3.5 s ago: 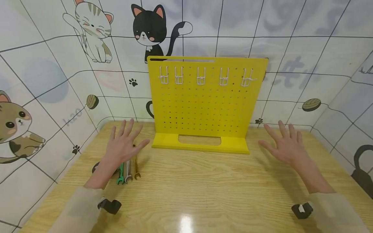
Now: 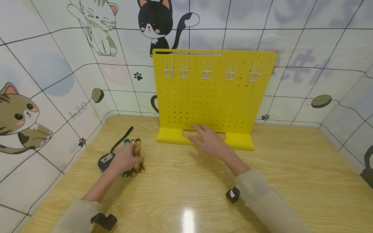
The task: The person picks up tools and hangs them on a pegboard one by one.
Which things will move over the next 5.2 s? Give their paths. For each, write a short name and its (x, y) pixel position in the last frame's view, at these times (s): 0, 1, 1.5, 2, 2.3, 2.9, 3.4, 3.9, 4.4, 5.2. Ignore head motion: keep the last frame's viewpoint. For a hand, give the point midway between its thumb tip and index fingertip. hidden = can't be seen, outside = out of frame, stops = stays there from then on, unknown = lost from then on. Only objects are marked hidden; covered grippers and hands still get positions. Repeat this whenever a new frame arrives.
gold combination wrench: (140, 155) (147, 153) (145, 153) (147, 151) (149, 150) (149, 147) (151, 142) (153, 134) (158, 122) (163, 103)
left hand: (142, 153) (147, 163) (146, 162) (148, 158) (149, 157) (150, 155) (153, 153) (157, 143) (161, 134) (166, 115)
right hand: (192, 131) (181, 133) (172, 136) (162, 137) (157, 138) (152, 140) (153, 134) (155, 125) (160, 117) (164, 96)

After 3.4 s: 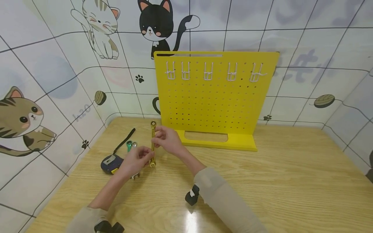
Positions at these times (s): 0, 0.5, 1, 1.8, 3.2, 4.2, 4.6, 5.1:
gold combination wrench: (153, 144) (155, 135) (160, 124) (164, 104) (169, 92) stops
left hand: (155, 154) (159, 145) (163, 135) (168, 116) (171, 105) (171, 108) (170, 113) (169, 120)
right hand: (155, 135) (156, 126) (161, 119) (165, 98) (171, 88) (175, 95) (175, 96) (176, 102)

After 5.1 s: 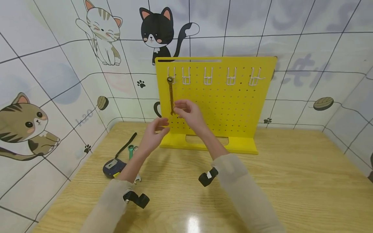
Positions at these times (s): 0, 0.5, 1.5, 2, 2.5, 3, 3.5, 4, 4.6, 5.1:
silver combination wrench: (137, 166) (137, 166) (137, 166) (137, 166) (137, 166) (137, 166) (142, 162) (148, 161) (149, 160) (149, 157)
left hand: (170, 124) (165, 131) (148, 147) (142, 153) (136, 156) (137, 159) (142, 167) (147, 171) (150, 170) (151, 166)
right hand: (177, 105) (178, 114) (168, 131) (162, 138) (155, 143) (149, 146) (149, 149) (157, 148) (153, 152) (151, 153)

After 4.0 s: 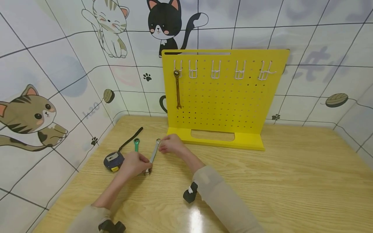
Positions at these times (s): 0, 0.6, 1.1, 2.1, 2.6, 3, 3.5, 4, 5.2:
silver combination wrench: (153, 156) (154, 154) (155, 152) (156, 133) (164, 127) (174, 119) (184, 111) (190, 97) (191, 92)
left hand: (152, 166) (155, 165) (156, 161) (161, 148) (168, 142) (178, 135) (186, 126) (192, 114) (195, 107)
right hand: (163, 143) (158, 146) (156, 148) (157, 131) (165, 126) (175, 119) (185, 110) (191, 96) (193, 91)

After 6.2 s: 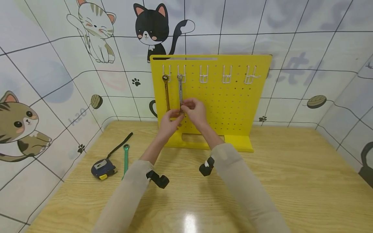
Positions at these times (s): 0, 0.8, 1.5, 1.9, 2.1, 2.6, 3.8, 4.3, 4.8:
left hand: (184, 113) (180, 121) (172, 132) (165, 138) (161, 141) (151, 147) (130, 159) (128, 164) (130, 171)
right hand: (185, 104) (187, 109) (186, 118) (183, 124) (182, 127) (176, 131) (168, 139) (159, 141) (151, 144)

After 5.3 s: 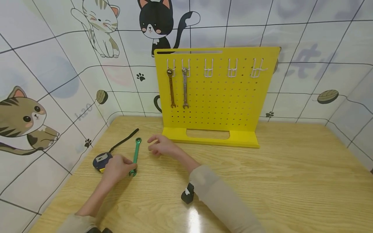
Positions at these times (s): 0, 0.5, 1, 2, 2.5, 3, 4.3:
green combination wrench: (136, 156) (138, 154) (140, 153) (145, 150) (146, 144) (152, 134) (190, 117)
left hand: (137, 168) (138, 170) (141, 164) (148, 163) (151, 157) (156, 150) (191, 134)
right hand: (150, 146) (151, 148) (152, 147) (147, 142) (147, 135) (153, 126) (194, 109)

